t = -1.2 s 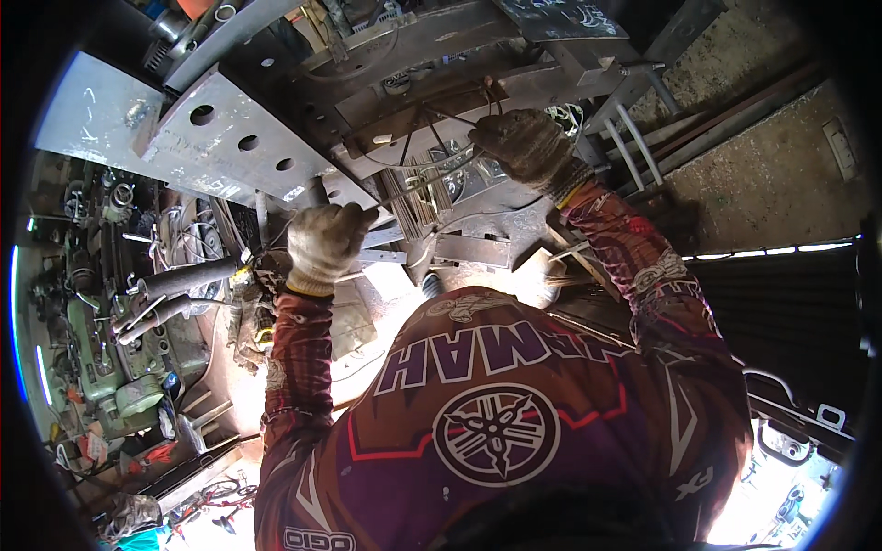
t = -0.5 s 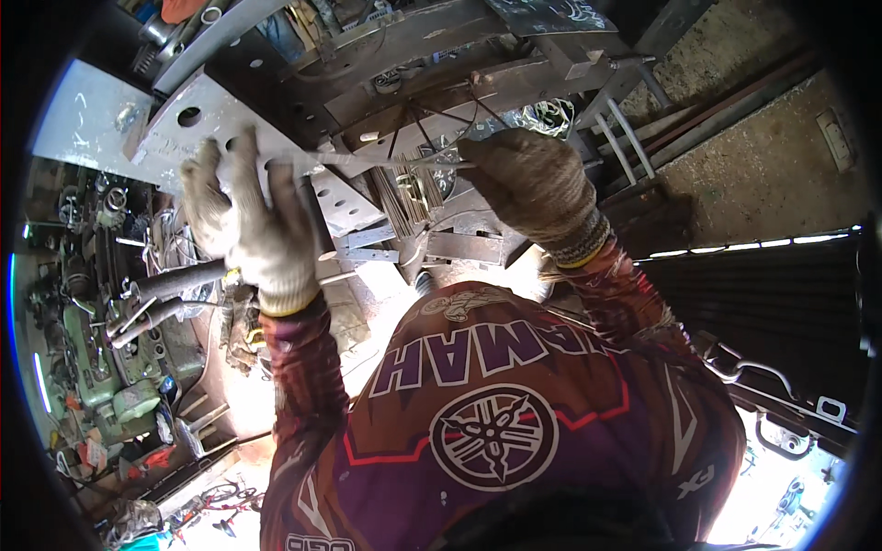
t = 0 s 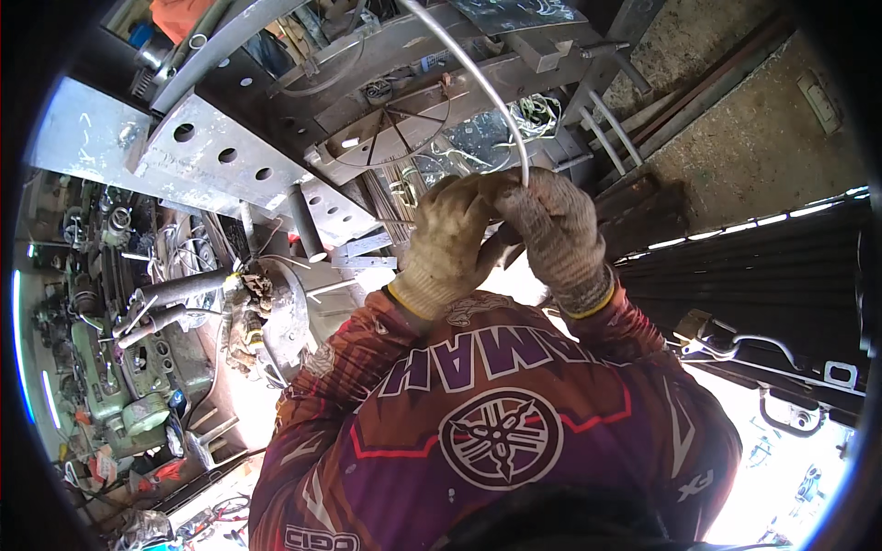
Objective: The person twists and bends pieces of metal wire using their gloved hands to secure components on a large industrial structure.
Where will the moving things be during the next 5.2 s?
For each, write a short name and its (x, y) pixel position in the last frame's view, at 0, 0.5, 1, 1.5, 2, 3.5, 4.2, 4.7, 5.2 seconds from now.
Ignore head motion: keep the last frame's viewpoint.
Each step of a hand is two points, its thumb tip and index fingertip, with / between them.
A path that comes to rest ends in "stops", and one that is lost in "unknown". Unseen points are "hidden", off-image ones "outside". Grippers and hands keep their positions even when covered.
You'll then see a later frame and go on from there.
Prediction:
curved metal wire: (518, 141) (488, 168) (481, 160) (486, 164) (489, 164) (424, 197) (412, 210) (406, 203) (401, 202)
left hand: (502, 235)/(499, 191) (462, 247)/(460, 226) (465, 231)/(455, 218) (477, 229)/(465, 222) (475, 233)/(467, 224) (403, 218)/(409, 197) (341, 194)/(340, 183) (341, 180)/(331, 164) (323, 169)/(332, 160)
right hand: (502, 200)/(491, 191) (472, 201)/(462, 202) (468, 180)/(460, 191) (476, 178)/(469, 185) (478, 176)/(472, 194) (474, 101)/(431, 113) (468, 105)/(441, 114) stops

